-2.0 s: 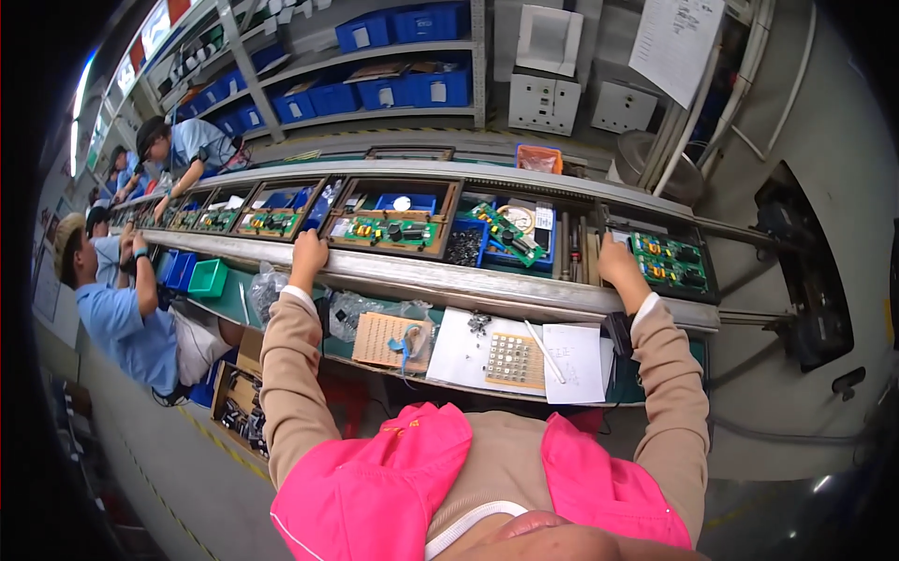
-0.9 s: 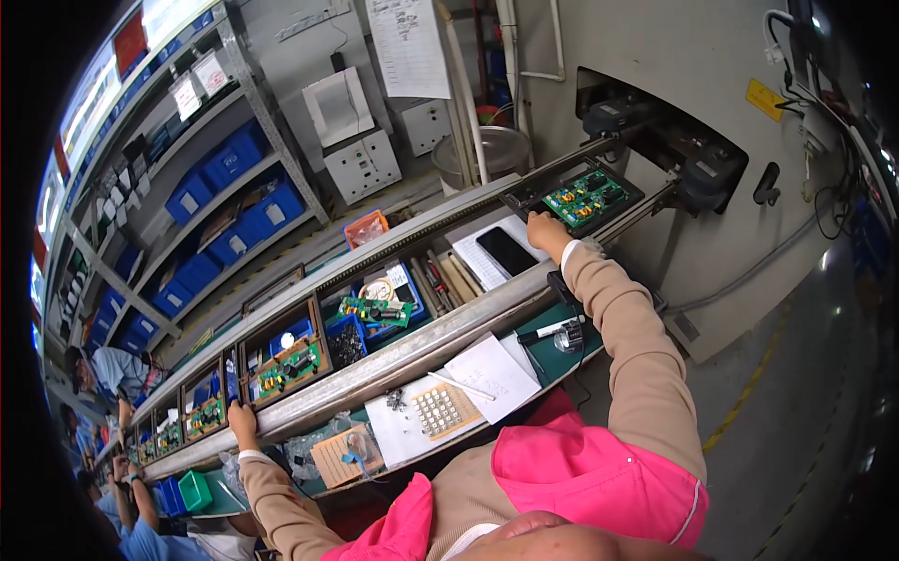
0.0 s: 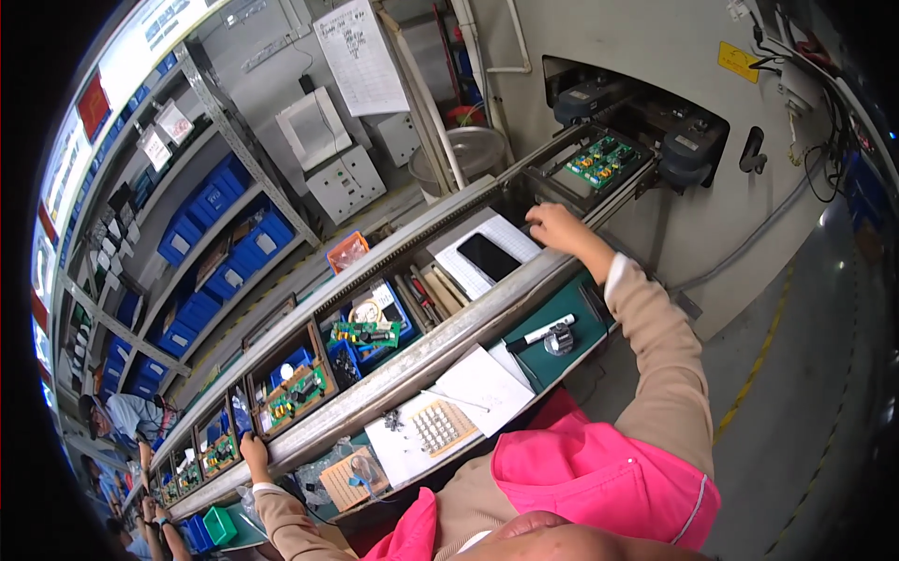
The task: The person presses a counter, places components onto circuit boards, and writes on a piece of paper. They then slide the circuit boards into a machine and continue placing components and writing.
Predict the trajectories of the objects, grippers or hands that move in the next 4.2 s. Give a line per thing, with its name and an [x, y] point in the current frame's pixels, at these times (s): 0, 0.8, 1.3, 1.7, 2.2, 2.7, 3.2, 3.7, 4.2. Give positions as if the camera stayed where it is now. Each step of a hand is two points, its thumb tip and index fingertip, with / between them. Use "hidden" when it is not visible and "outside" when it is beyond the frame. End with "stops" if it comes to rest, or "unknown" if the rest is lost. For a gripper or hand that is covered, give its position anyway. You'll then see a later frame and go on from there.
brown carrier frame with green circuit board: [291, 381] [380, 320] stops
brown carrier frame with green circuit board: [215, 442] [215, 442] [234, 428] [252, 410] [270, 396] stops
small black electronic component: hidden [395, 315] [395, 315] [395, 315] [406, 308] [407, 312] [406, 333] stops
left hand: [255, 435]/[253, 433] [329, 386]/[325, 382] [264, 428]/[255, 419] [285, 417]/[281, 415] [314, 396]/[308, 394] [321, 392]/[313, 382] [321, 391]/[313, 381] unknown
right hand: [534, 226]/[529, 220] [498, 347]/[494, 345] [487, 379]/[483, 375] [435, 305]/[427, 296] [428, 304]/[422, 301] [431, 307]/[424, 300] [437, 320]/[433, 312] [444, 331]/[444, 322] [446, 325]/[447, 315]

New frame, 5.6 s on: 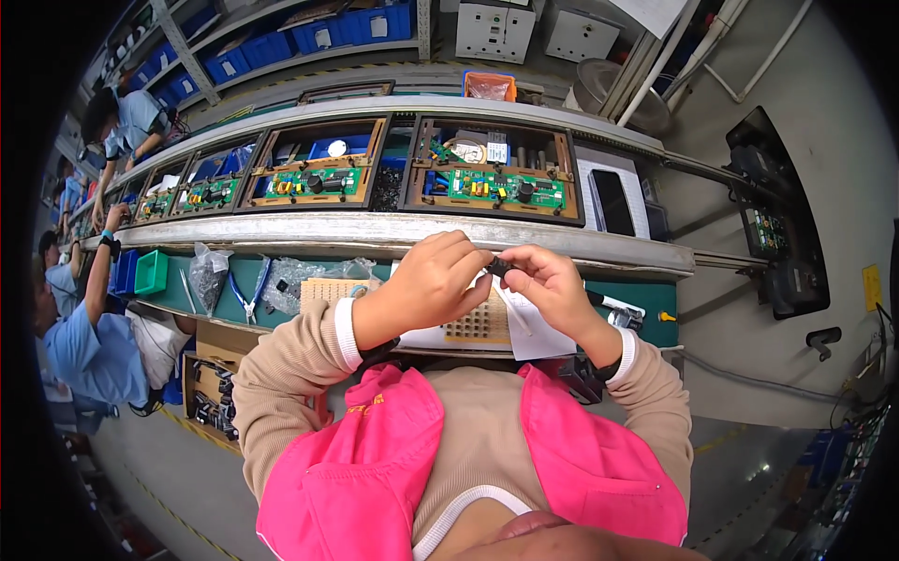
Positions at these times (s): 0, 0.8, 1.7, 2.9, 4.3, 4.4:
small black electronic component: [497, 266] [503, 280] [546, 196] stops
left hand: [486, 275]/[491, 259] [482, 292]/[479, 284] [403, 199]/[401, 185] stops
right hand: [506, 277]/[499, 258] [504, 291]/[496, 271] [548, 202]/[543, 191] [551, 197]/[544, 188] [542, 203]/[539, 196] [538, 208]/[535, 201]

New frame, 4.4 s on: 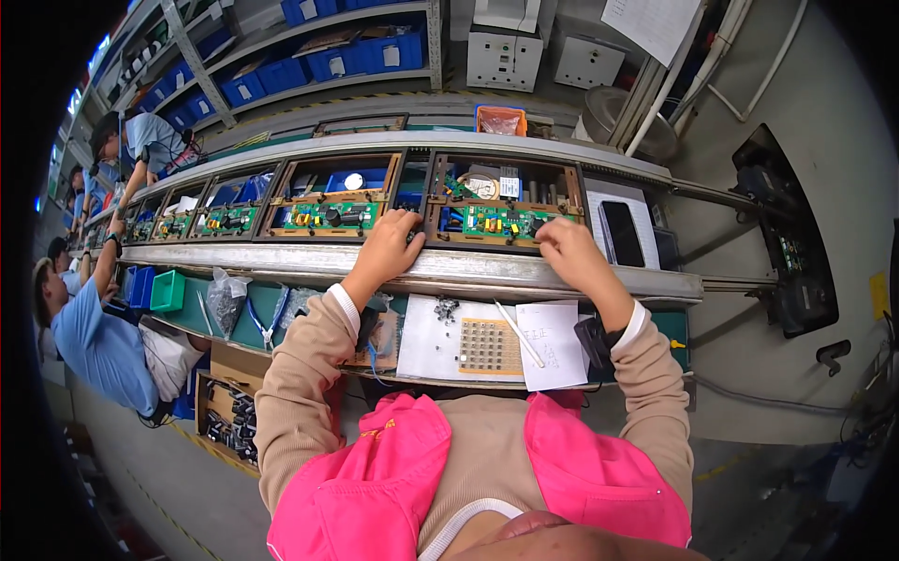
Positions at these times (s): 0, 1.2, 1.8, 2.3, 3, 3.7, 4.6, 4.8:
brown carrier frame with green circuit board: [506, 202] [578, 212] [614, 219] stops
brown carrier frame with green circuit board: [333, 196] [333, 196] [333, 196] [329, 198] [340, 200] [348, 198] [392, 198] [389, 198]
white pen: [518, 334] [516, 327] [594, 331] [570, 337] [580, 340] [576, 340] [546, 266] [555, 267]
small black electronic component: [552, 229] [659, 246] stops
left hand: [420, 234]/[418, 221] [473, 240]/[478, 221] [506, 255]/[517, 229] [277, 223]/[262, 214] [273, 229]/[267, 227] [286, 229]/[280, 229] [413, 225]/[420, 211] [415, 223]/[424, 212]
right hand: [549, 241]/[545, 234] [518, 337]/[514, 324] [573, 312]/[564, 313] [552, 321]/[547, 321] [563, 322]/[557, 319] [557, 325]/[554, 320] [537, 252]/[541, 249] [548, 254]/[550, 251]

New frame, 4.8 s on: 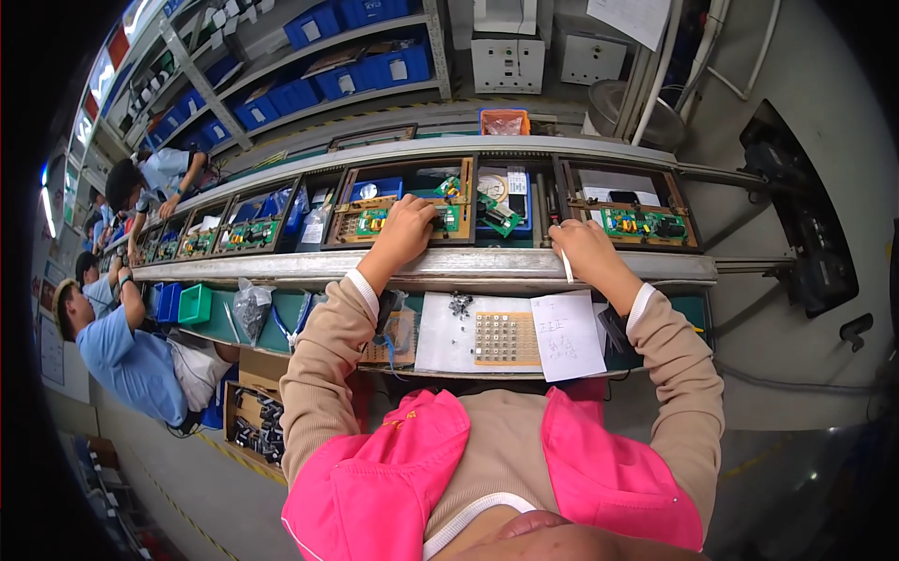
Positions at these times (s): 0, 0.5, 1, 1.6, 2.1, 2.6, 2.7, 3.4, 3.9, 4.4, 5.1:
brown carrier frame with green circuit board: [628, 205] [657, 206] [658, 206] [675, 208] [688, 208] [721, 213] [724, 213] [751, 216] [762, 217] stops
brown carrier frame with green circuit board: [402, 203] [416, 199] [412, 203] [411, 202] [411, 204] [412, 202] [411, 201] [408, 202] [421, 201] [532, 200] [567, 205]
white pen: [565, 258] [576, 254] [566, 232] [595, 230] [619, 228] [661, 228] [664, 227] [704, 226] [704, 227] [615, 324] [598, 339]
left hand: [428, 226]/[435, 215] [381, 215]/[384, 202] [334, 220]/[332, 213] [335, 221]/[334, 216] [337, 221]/[336, 216] [336, 221]/[334, 217] [336, 220]/[333, 217] [334, 216]/[327, 221] [336, 219]/[335, 217] [438, 224]/[445, 214] [291, 236]/[287, 222]
right hand: [557, 246]/[559, 243] [579, 243]/[578, 237] [586, 219]/[590, 210] [614, 217]/[617, 211] [634, 216]/[638, 212] [675, 220]/[679, 216] [679, 220]/[682, 216] [715, 222]/[718, 219] [706, 219]/[712, 219] [587, 307]/[586, 297] [570, 323]/[571, 323]

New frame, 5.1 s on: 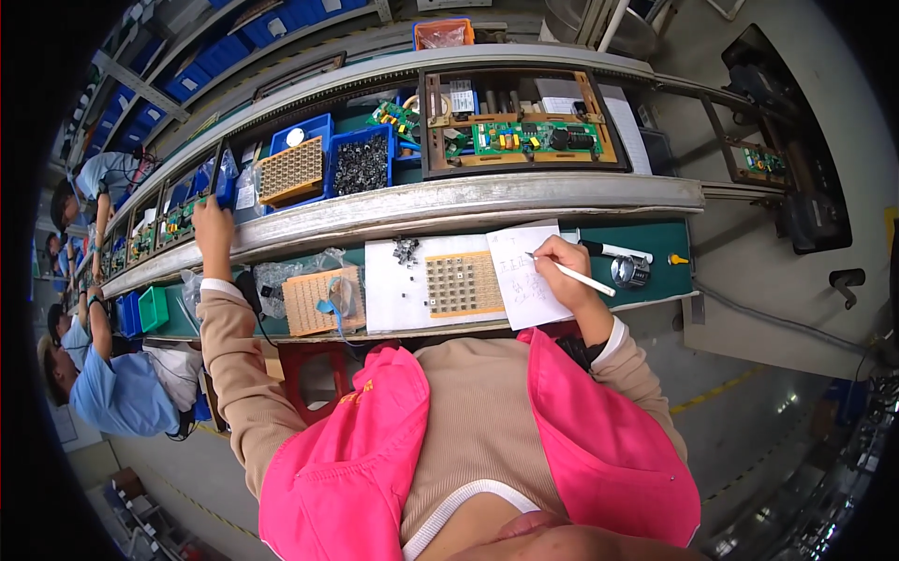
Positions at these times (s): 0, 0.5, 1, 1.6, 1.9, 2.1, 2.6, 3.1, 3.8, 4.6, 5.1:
brown carrier frame with green circuit board: [521, 123] [521, 123] [521, 123] [521, 123] [521, 123] [521, 123] [523, 119] [516, 122] [518, 120] [546, 119] [584, 124]
dark carrier frame with one green circuit board: [187, 203] [187, 204] [208, 190] [315, 153] [326, 146] [330, 142] stops
white pen: [572, 273] [554, 266] [566, 266] [538, 283] [517, 259] [512, 248] [524, 257] [536, 267] stops
left hand: [222, 209]/[215, 196] [215, 225]/[205, 217] [235, 210]/[234, 205] [380, 186]/[393, 175] [326, 174]/[331, 156] [253, 177]/[250, 170] [245, 186]/[246, 187] [247, 185]/[247, 187] stops
right hand: [537, 259]/[538, 259] [526, 250]/[528, 248] [533, 248]/[534, 242] [516, 268]/[512, 259] [515, 269]/[503, 254] [519, 263]/[504, 243] [429, 198]/[425, 178] [587, 134]/[585, 130] [507, 157]/[500, 149] [471, 169]/[473, 169] [518, 155]/[516, 146]

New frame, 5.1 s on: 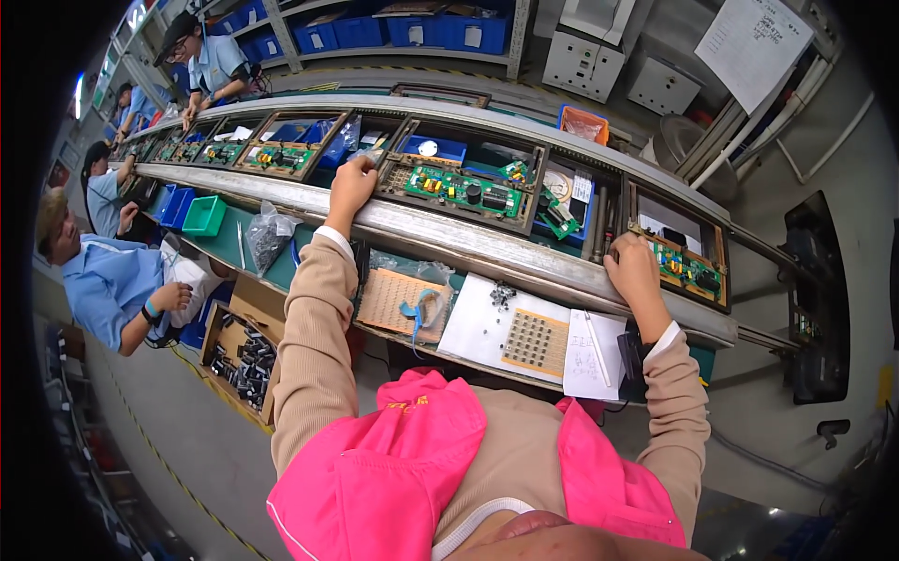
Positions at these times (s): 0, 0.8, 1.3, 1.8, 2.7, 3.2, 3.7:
brown carrier frame with green circuit board: [673, 248] [698, 257] [724, 267] [742, 273] [767, 289] [775, 295] [778, 294]
left hand: [371, 170]/[371, 166] [370, 169]/[367, 167] [366, 168]/[365, 164] [365, 168]/[364, 165] [365, 168]/[364, 165] [364, 168]/[363, 164] [387, 179]/[386, 174]
right hand: [614, 254]/[614, 246] [642, 255]/[647, 239] [672, 264]/[675, 252] [690, 271]/[694, 258] [728, 285]/[731, 275] [741, 294]/[745, 280] [701, 332]/[708, 316]

